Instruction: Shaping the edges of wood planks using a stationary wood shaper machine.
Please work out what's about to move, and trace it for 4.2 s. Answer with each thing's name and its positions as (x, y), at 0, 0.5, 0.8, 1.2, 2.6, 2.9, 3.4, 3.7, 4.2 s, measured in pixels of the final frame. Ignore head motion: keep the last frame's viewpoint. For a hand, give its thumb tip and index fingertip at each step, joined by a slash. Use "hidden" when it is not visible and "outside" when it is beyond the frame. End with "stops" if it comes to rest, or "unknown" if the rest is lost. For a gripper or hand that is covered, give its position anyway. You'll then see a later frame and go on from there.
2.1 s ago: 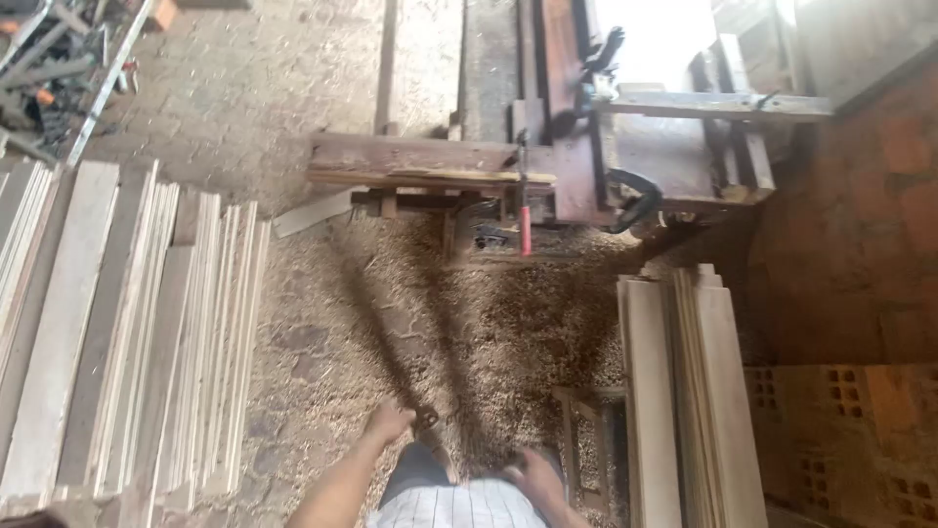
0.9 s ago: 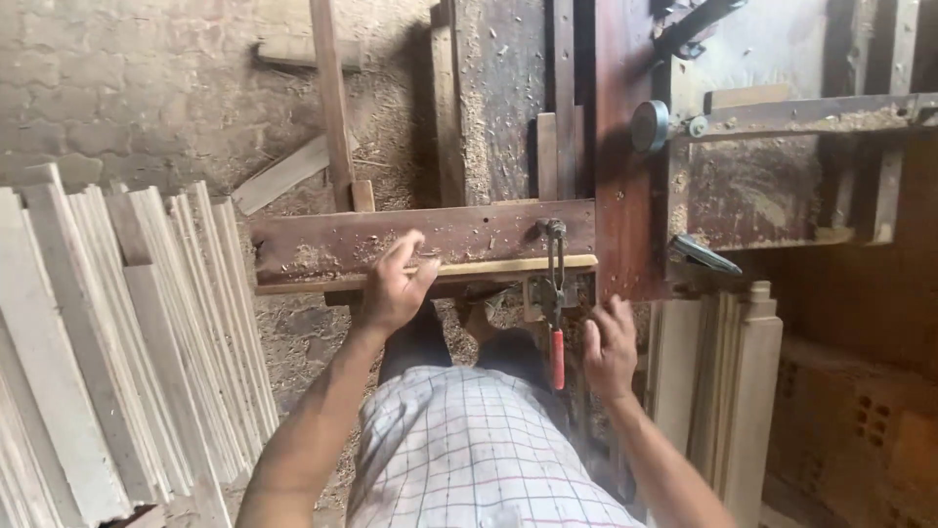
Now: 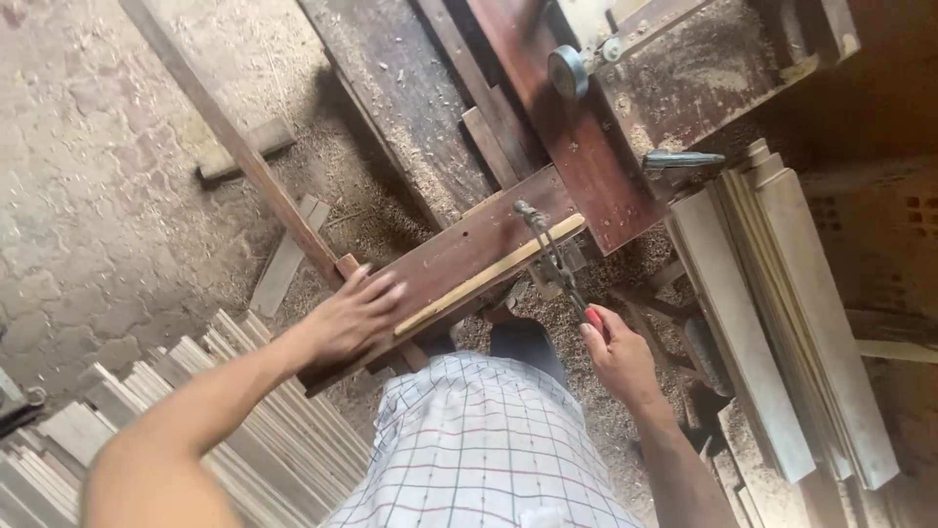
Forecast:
long pale wood plank: (740, 334) (740, 334) (740, 334) (740, 334) (740, 334) (740, 334) (740, 334) (740, 334) (821, 352)
red-handled toggle clamp: (557, 267) (581, 296) (631, 319) (648, 306) hidden (528, 271) (537, 270) (541, 270) (585, 242)
right hand: (585, 327)/(591, 307) (578, 347)/(587, 339) (631, 378)/(633, 365) (660, 385)/(653, 346) (659, 174)/(657, 181) (652, 122)/(645, 132) (675, 133)/(666, 134) (690, 193)/(679, 189) (737, 345)/(766, 322)

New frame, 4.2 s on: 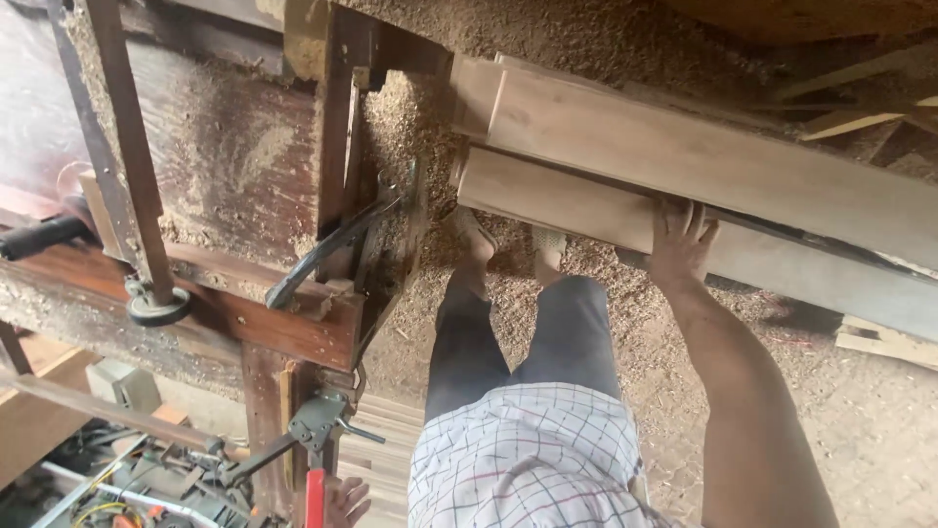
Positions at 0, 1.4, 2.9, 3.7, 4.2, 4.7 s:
long pale wood plank: (711, 245) outside outside outside outside outside
red-handled toggle clamp: (314, 425) (314, 425) outside outside outside outside
reddish wooden sliding carriage: (274, 433) (274, 433) (274, 433) (274, 433) (274, 433) (322, 448)
left hand: (322, 474)/(346, 464) outside outside (237, 519)/(251, 510) outside/(249, 517) outside/(235, 527)
right hand: (640, 259)/(661, 196) outside outside outside outside/(368, 501) (220, 509)/(205, 478)

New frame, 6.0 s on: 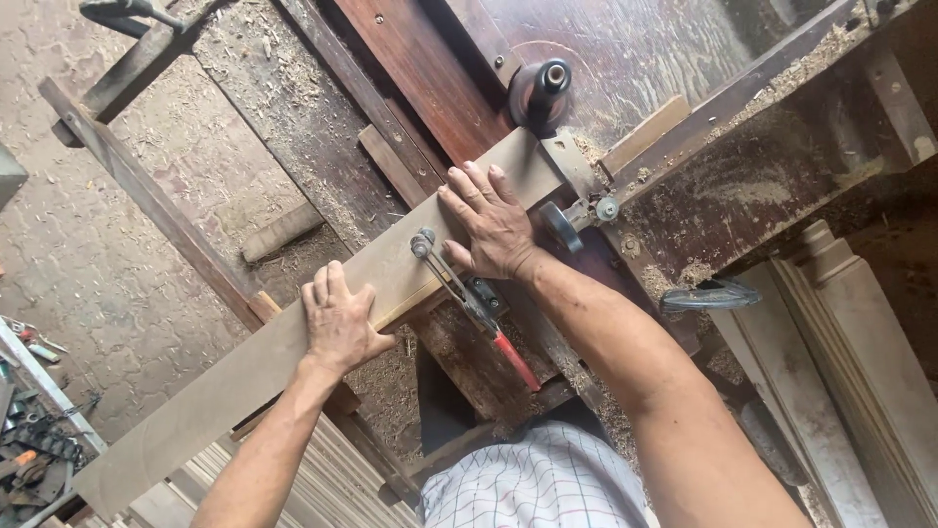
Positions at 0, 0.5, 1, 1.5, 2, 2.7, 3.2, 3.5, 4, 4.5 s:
long pale wood plank: (325, 315) (319, 313) (314, 302) (314, 281) (306, 287) (284, 287) (226, 219) (206, 220) (198, 253) (344, 468)
red-handled toggle clamp: (476, 308) (476, 308) (476, 308) (476, 308) (476, 308) (476, 308) (454, 144) (456, 117) (469, 125) (539, 277)
reddish wooden sliding carriage: (396, 323) (395, 313) (397, 299) (387, 285) (377, 281) (373, 252) (335, 199) (321, 195) (316, 195) (344, 349)
left hand: (393, 338)/(368, 300) (391, 329)/(364, 289) (386, 318)/(361, 279) (381, 306)/(358, 263) (377, 296)/(356, 256) (365, 281)/(348, 231) (347, 210)/(328, 155) (334, 202)/(316, 139) (292, 175)/(252, 162) (362, 468)/(353, 416)
right hand: (448, 245)/(446, 185) (444, 232)/(441, 172) (439, 218)/(435, 159) (435, 203)/(431, 145) (429, 198)/(421, 140) (417, 176)/(409, 114) (458, 214)/(466, 206) (455, 182)/(473, 196) (474, 206)/(468, 182) (573, 398)/(573, 357)

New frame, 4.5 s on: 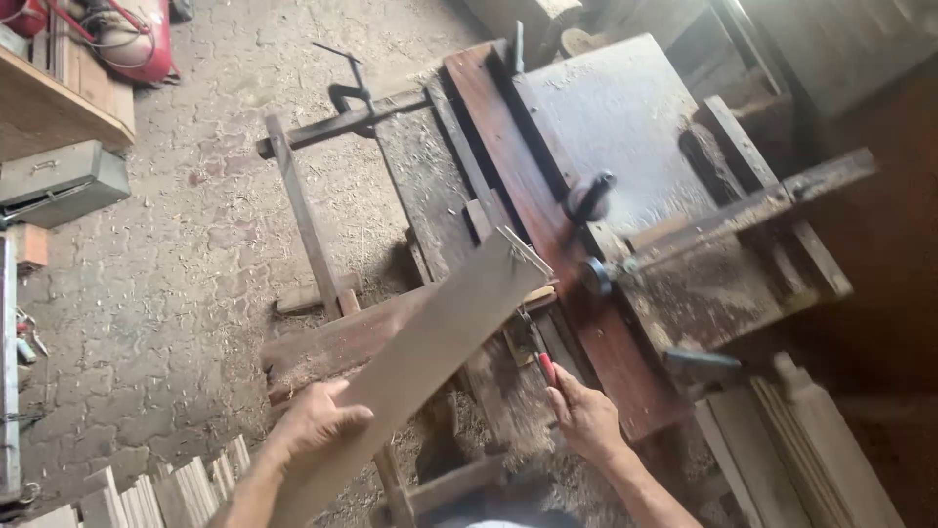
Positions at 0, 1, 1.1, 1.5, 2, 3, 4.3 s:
long pale wood plank: (344, 425) outside outside (688, 493) outside (669, 466) (650, 391)
red-handled toggle clamp: (533, 337) (580, 453) stops
reddish wooden sliding carriage: (374, 334) (515, 409) stops
left hand: (366, 414)/(361, 393) outside outside outside outside (556, 258)/(527, 268) (536, 205)/(508, 212)
right hand: (554, 389)/(557, 358) outside outside outside unknown

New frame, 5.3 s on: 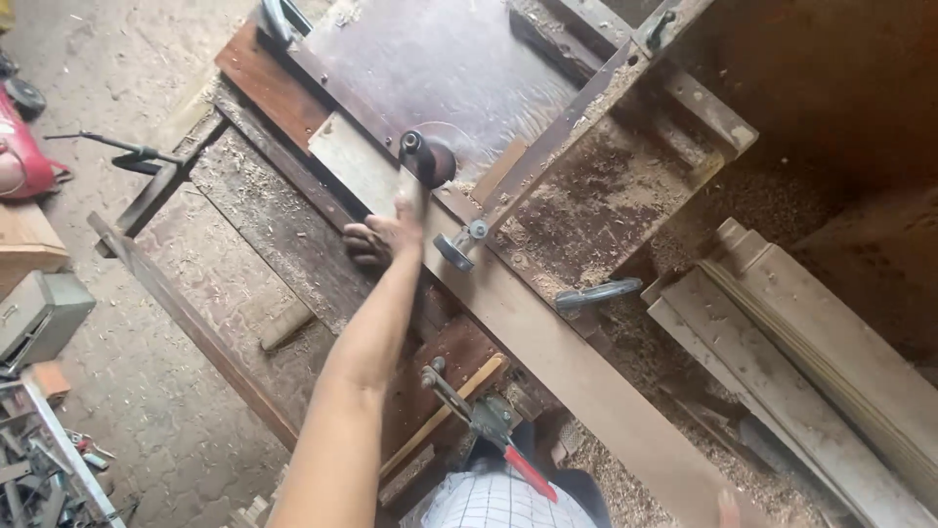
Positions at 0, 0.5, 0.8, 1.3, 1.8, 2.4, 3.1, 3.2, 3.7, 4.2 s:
long pale wood plank: (535, 337) (507, 297) (471, 276) (420, 234) (383, 181) (394, 195) (386, 194) (374, 190) (367, 189) (361, 184)
left hand: (401, 194)/(366, 220) (388, 172)/(357, 199) (360, 149)/(332, 177) (316, 115)/(294, 144) (280, 70)/(269, 100) (391, 204)/(355, 219) (411, 228)/(381, 237) (404, 223)/(374, 232) (378, 200)/(352, 209) (370, 190)/(350, 204)

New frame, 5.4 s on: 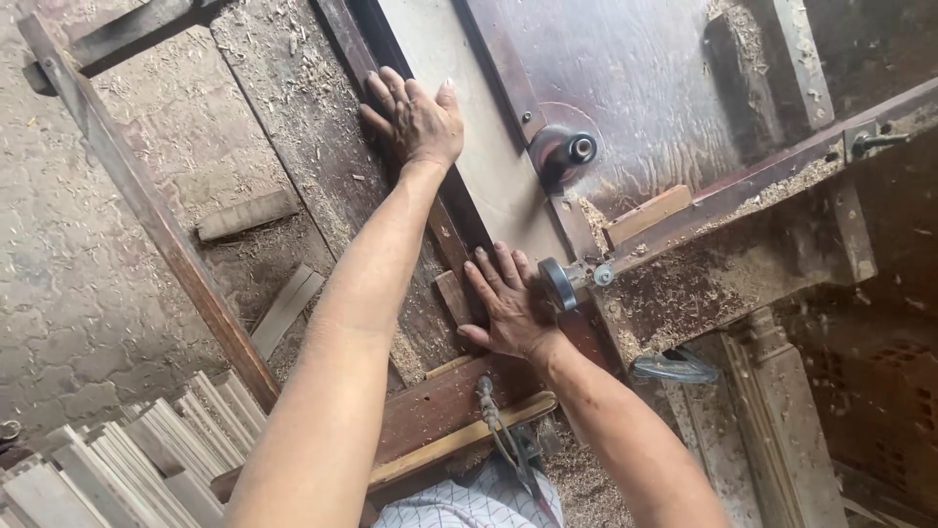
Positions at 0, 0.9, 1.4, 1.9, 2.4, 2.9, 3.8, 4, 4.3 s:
long pale wood plank: (454, 88) (415, 10) outside outside (361, 242) outside hidden hidden hidden
red-handled toggle clamp: (519, 447) (519, 447) (519, 447) (519, 447) (519, 447) (519, 447) (500, 395) (490, 395) (468, 366)
reddish wooden sliding carriage: (410, 428) (410, 428) (410, 428) (410, 428) (410, 428) (410, 428) (374, 444) (368, 438) (352, 358)
left hand: (445, 85)/(405, 81) (467, 78)/(408, 55) (443, 40)/(391, 20) (401, 125)/(380, 134) (402, 371)/(405, 366) (400, 217)/(398, 237) (423, 439)/(400, 423) (413, 423)/(390, 410) (395, 388)/(366, 380)
right hand: (462, 328)/(472, 262) (430, 258)/(437, 182) (402, 188)/(407, 108) (349, 307)/(341, 250) (501, 375)/(491, 367) (525, 349)/(526, 329) (513, 487)/(521, 470) (528, 520)/(533, 502) (576, 505)/(581, 489)

